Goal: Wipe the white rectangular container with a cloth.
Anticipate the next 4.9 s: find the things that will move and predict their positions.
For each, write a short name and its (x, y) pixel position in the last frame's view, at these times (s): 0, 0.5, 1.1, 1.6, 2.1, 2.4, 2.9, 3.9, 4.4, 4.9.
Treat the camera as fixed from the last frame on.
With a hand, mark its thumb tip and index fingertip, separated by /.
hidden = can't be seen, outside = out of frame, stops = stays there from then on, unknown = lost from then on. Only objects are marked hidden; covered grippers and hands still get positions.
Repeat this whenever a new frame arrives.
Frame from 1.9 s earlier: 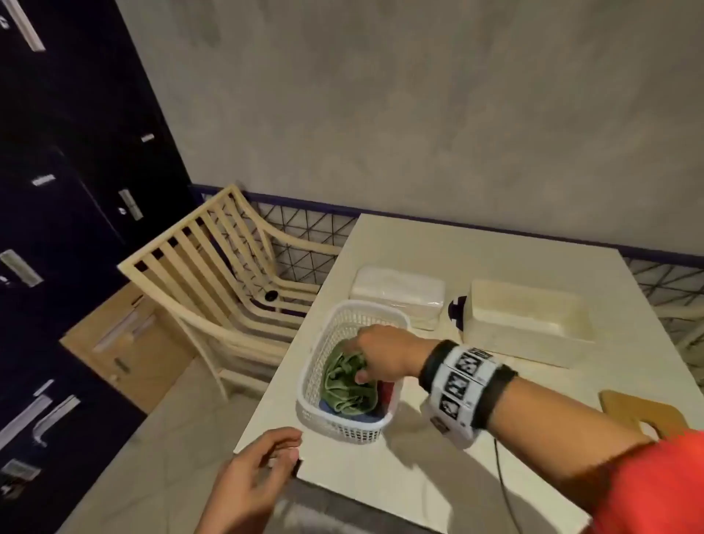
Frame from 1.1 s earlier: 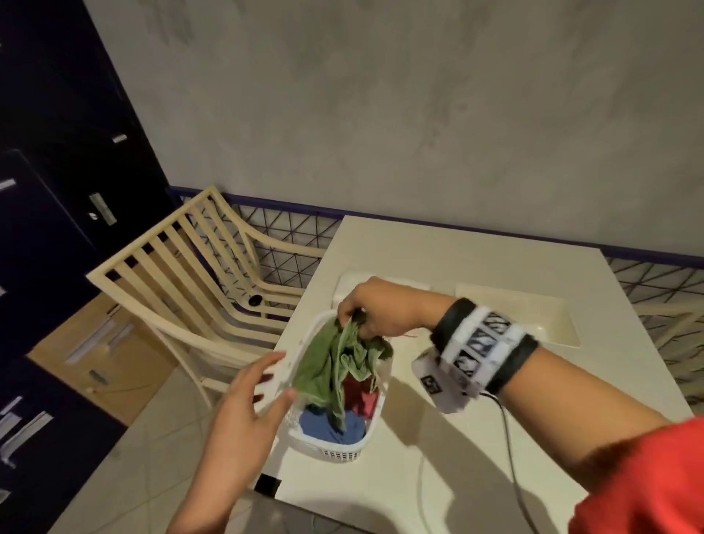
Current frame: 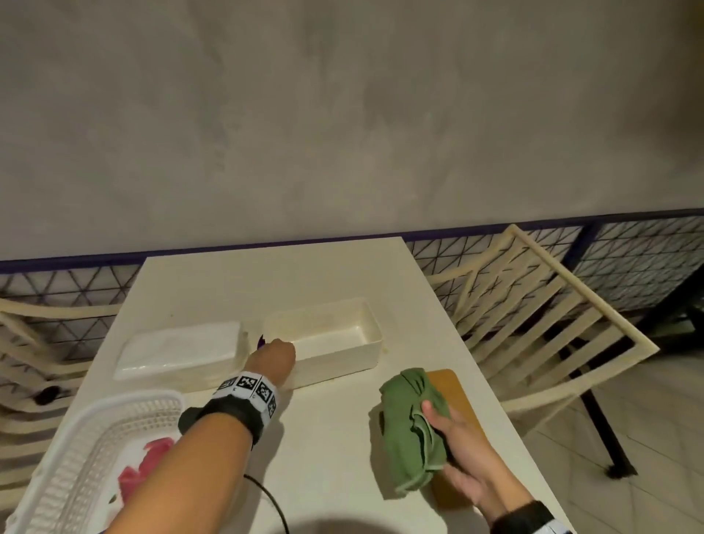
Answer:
green cloth: (411, 427) (311, 345) (270, 394) (264, 390) (266, 370) (261, 386) (268, 360) (289, 382) (241, 433) (279, 344)
white rectangular container: (322, 342) (339, 330) (278, 336) (286, 374) (274, 381) (271, 380) (279, 391) (267, 406) (275, 377) (256, 413)
left hand: (279, 362)/(284, 368) (279, 348)/(305, 348) (211, 365)/(244, 368) (220, 380)/(252, 389) (210, 381)/(242, 390) (198, 378)/(230, 391) (207, 382)/(239, 395) (181, 403)/(210, 422) (179, 401)/(213, 418) (173, 411)/(208, 421)
right hand: (418, 410)/(405, 400) (302, 394)/(296, 351) (282, 423)/(247, 393) (274, 415)/(245, 393) (273, 394)/(246, 375) (265, 412)/(243, 395) (274, 381)/(244, 363) (299, 394)/(275, 388) (260, 465)/(222, 470) (287, 363)/(258, 348)

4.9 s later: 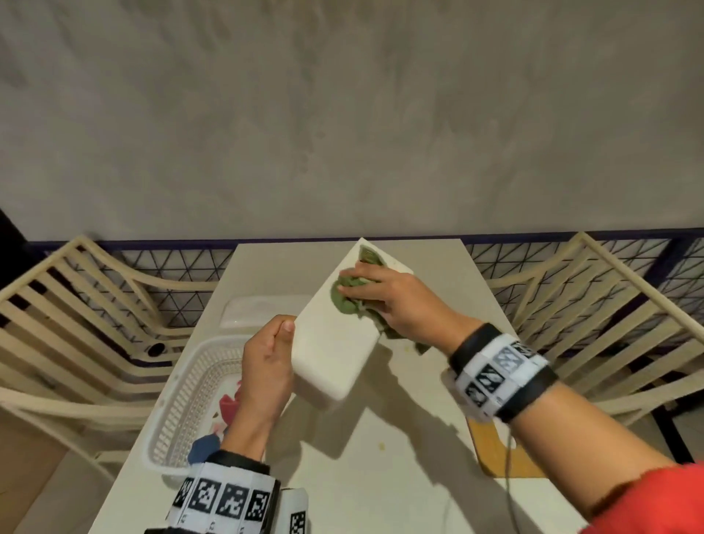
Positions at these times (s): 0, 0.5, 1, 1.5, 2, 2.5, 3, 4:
green cloth: (359, 290) (345, 312) (366, 284) (342, 309) (394, 274) (406, 271) (419, 303) (368, 283)
white rectangular container: (345, 325) (350, 334) (341, 332) (347, 325) (338, 332) (336, 335) (381, 366) (361, 342)
left hand: (288, 320)/(307, 336) (290, 321)/(309, 336) (292, 318)/(311, 333) (286, 322)/(310, 333) (277, 315)/(294, 333) (263, 318)/(290, 334) (348, 369)/(352, 359) (343, 296)/(343, 313)
right hand: (364, 304)/(343, 292) (357, 331)/(333, 322) (374, 299)/(348, 282) (354, 327)/(324, 312) (401, 278)/(378, 265) (399, 271)/(368, 236) (404, 289)/(375, 286) (378, 295)/(354, 276)

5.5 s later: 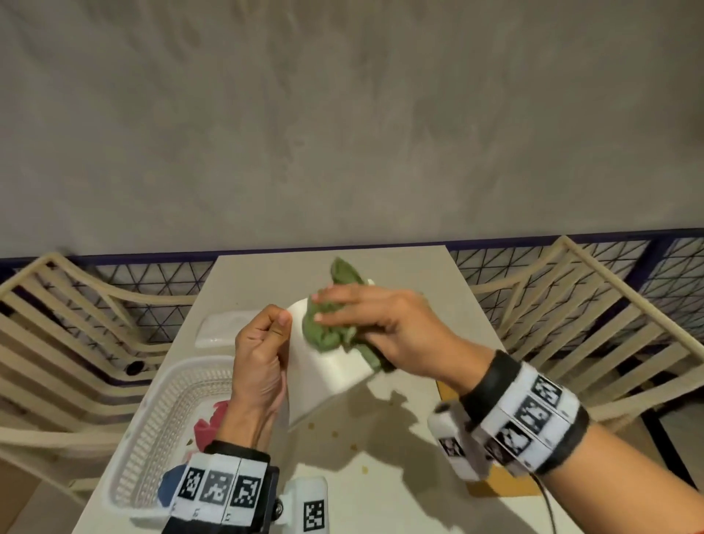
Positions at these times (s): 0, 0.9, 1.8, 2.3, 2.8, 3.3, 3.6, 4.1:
green cloth: (336, 317) (396, 322) (344, 364) (301, 348) (325, 320) (338, 369) (340, 363) (313, 351)
white rectangular container: (328, 358) (333, 372) (337, 339) (350, 341) (338, 360) (321, 348) (320, 353) (326, 355)
left hand: (293, 316)/(293, 332) (261, 335)/(272, 346) (304, 318)/(305, 337) (273, 325)/(279, 340) (289, 327)/(290, 352) (251, 322)/(261, 342) (248, 324)/(260, 342) (259, 336)/(267, 351)
right hand: (354, 330)/(325, 316) (372, 307)/(353, 283) (363, 363)/(330, 361) (319, 360)/(287, 343) (332, 324)/(305, 305) (351, 372)/(318, 366) (355, 367)/(323, 357) (326, 372)/(295, 343)

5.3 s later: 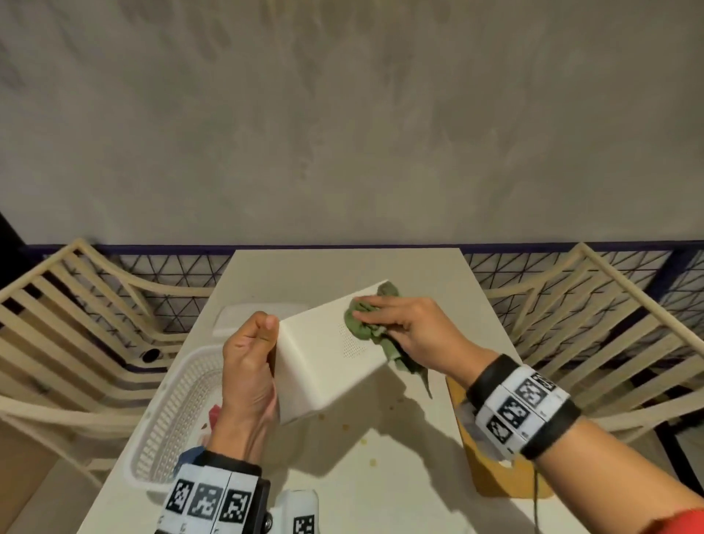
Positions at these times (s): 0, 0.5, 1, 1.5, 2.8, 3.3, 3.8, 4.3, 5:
green cloth: (376, 322) (391, 331) (373, 347) (381, 301) (410, 325) (372, 362) (366, 354) (349, 322) (419, 343)
white rectangular container: (333, 350) (332, 372) (340, 319) (349, 375) (338, 382) (351, 387) (340, 343) (334, 357) (352, 371)
left hand: (275, 315)/(275, 339) (258, 327)/(249, 356) (335, 347)/(347, 354) (317, 331)/(334, 324) (308, 344)/(317, 349) (352, 332)/(361, 325) (310, 313)/(301, 330) (304, 315)/(298, 327) (323, 343)/(319, 353)
right hand: (384, 329)/(358, 311) (388, 314)/(352, 298) (357, 320)/(334, 311) (342, 337)/(332, 329) (380, 294)/(355, 269) (372, 333)/(340, 314) (377, 365)/(350, 354) (351, 331)/(333, 312) (390, 313)/(373, 302)

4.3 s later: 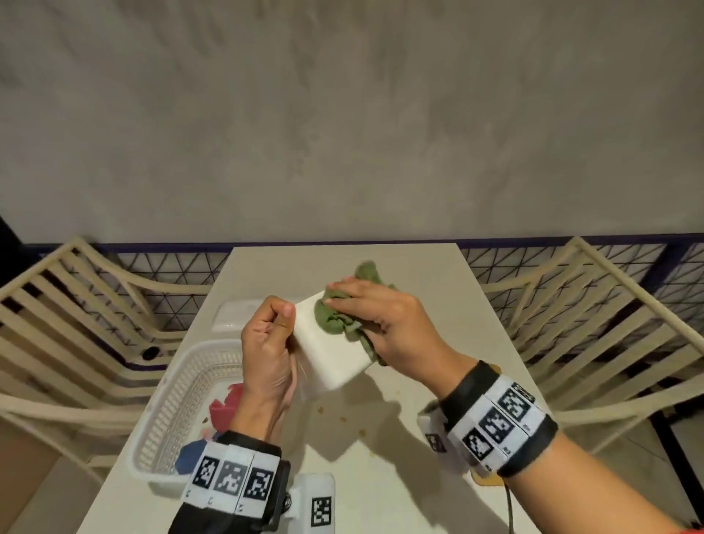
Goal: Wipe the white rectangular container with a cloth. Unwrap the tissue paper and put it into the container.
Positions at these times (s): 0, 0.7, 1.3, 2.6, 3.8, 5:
green cloth: (345, 314) (413, 333) (369, 317) (459, 398) (329, 385) (220, 418)
white rectangular container: (331, 347) (348, 360) (345, 347) (365, 376) (361, 353) (361, 353)
plastic-wrapped tissue pack: (233, 316) (233, 316) (233, 316) (233, 316) (233, 316) (231, 284)
left hand: (301, 306)/(296, 319) (320, 333)/(317, 343) (292, 331)/(287, 344) (329, 383)/(318, 385) (337, 391)/(323, 338) (230, 309)/(221, 308)
right hand: (348, 322)/(330, 304) (386, 304)/(369, 294) (383, 325)/(354, 296) (435, 379)/(435, 368) (318, 354)/(321, 334) (277, 321)/(317, 304)

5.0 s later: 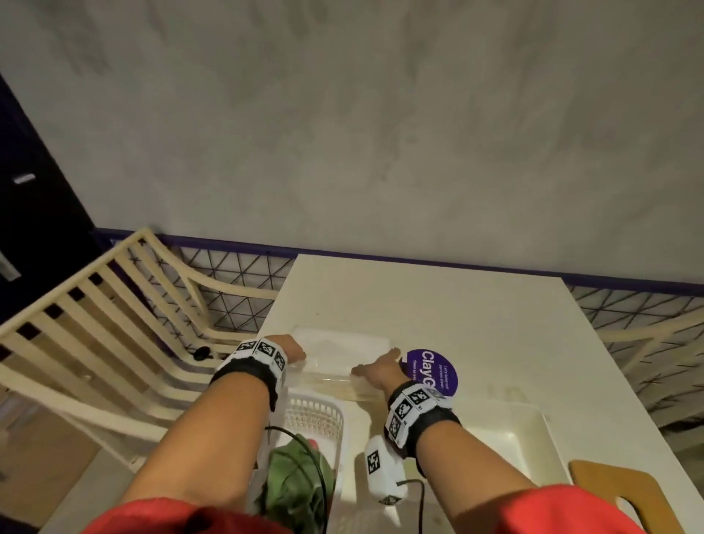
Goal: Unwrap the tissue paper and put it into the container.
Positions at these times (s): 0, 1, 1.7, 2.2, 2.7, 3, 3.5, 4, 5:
plastic-wrapped tissue pack: (339, 359) outside outside outside outside outside outside outside outside
left hand: (303, 347)/(291, 341) outside outside/(499, 503) outside/(492, 501) outside/(498, 498) outside/(492, 495) outside/(512, 486) (427, 511)/(437, 513) (468, 421)/(481, 441)
right hand: (356, 368)/(403, 350) outside outside outside/(506, 497) outside outside outside/(594, 517) outside outside

